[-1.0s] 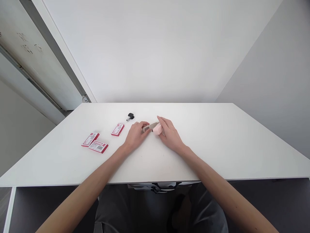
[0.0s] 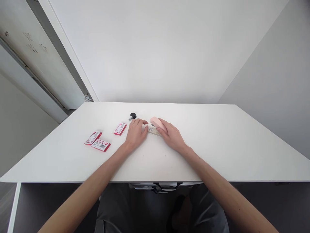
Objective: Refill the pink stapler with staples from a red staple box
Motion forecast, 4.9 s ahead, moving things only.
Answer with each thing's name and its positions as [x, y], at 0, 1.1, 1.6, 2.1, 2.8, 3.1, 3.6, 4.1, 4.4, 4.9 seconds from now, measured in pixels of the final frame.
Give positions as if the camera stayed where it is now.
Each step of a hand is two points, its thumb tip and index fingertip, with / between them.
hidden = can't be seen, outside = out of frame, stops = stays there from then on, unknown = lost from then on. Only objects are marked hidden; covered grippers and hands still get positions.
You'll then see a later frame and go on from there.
pink stapler: [157, 126] [161, 123] [164, 124] [164, 123] [163, 124] stops
red and white staple box: [120, 129] [119, 130] [141, 124] [151, 127] [157, 131] [161, 135] stops
red and white staple box: [93, 137] [93, 137] [93, 137] [93, 137] [93, 137] [93, 137] [94, 136] [132, 137] [135, 134] [149, 128]
red and white staple box: [101, 145] [101, 145] [101, 145] [101, 145] [101, 145] [101, 145] [94, 147] [111, 141] [121, 138] [137, 133]
left hand: [147, 126]/[148, 125] [139, 125]/[134, 117] [144, 124]/[145, 119] [153, 130]/[154, 127] [151, 137]/[160, 130] [147, 136]/[154, 129] [103, 145]/[97, 135] [134, 143]/[128, 130] [138, 139]/[131, 127] [147, 132]/[143, 118]
right hand: [159, 128]/[158, 120] [162, 128]/[163, 117] [162, 129]/[165, 116] [162, 126]/[163, 116] [162, 124]/[164, 115] [168, 121]/[167, 115] stops

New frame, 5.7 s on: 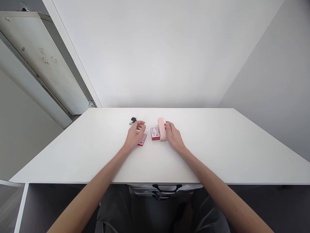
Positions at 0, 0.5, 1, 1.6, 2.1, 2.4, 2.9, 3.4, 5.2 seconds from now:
pink stapler: [162, 129] [162, 129] [161, 129] [162, 129] [161, 128] [161, 128] [161, 128] [161, 128] [213, 133]
red and white staple box: [155, 138] [155, 138] [155, 138] [155, 138] [155, 138] [155, 138] [155, 138] [155, 138] [204, 141]
red and white staple box: [155, 133] [155, 133] [155, 133] [155, 133] [155, 133] [155, 133] [155, 133] [155, 133] [204, 138]
red and white staple box: [142, 139] [142, 139] [144, 141] [155, 129] [154, 131] [154, 131] [154, 131] [154, 131] [208, 136]
small black and metal staple remover: [133, 120] [133, 120] [133, 120] [133, 120] [133, 120] [135, 120] [151, 122] [155, 122] [197, 129]
left hand: [145, 126]/[146, 124] [139, 148]/[140, 131] [143, 148]/[144, 132] [157, 136]/[151, 121] [141, 122]/[139, 118] [137, 124]/[136, 117] [147, 126]/[153, 121] [146, 125]/[154, 121] [141, 123]/[144, 122]
right hand: [168, 124]/[165, 122] [167, 125]/[165, 125] [166, 126]/[164, 127] [166, 125]/[164, 127] [167, 125]/[164, 127] [166, 125]/[164, 127] [166, 124]/[164, 126] [167, 124]/[164, 126] [211, 139]/[198, 133]

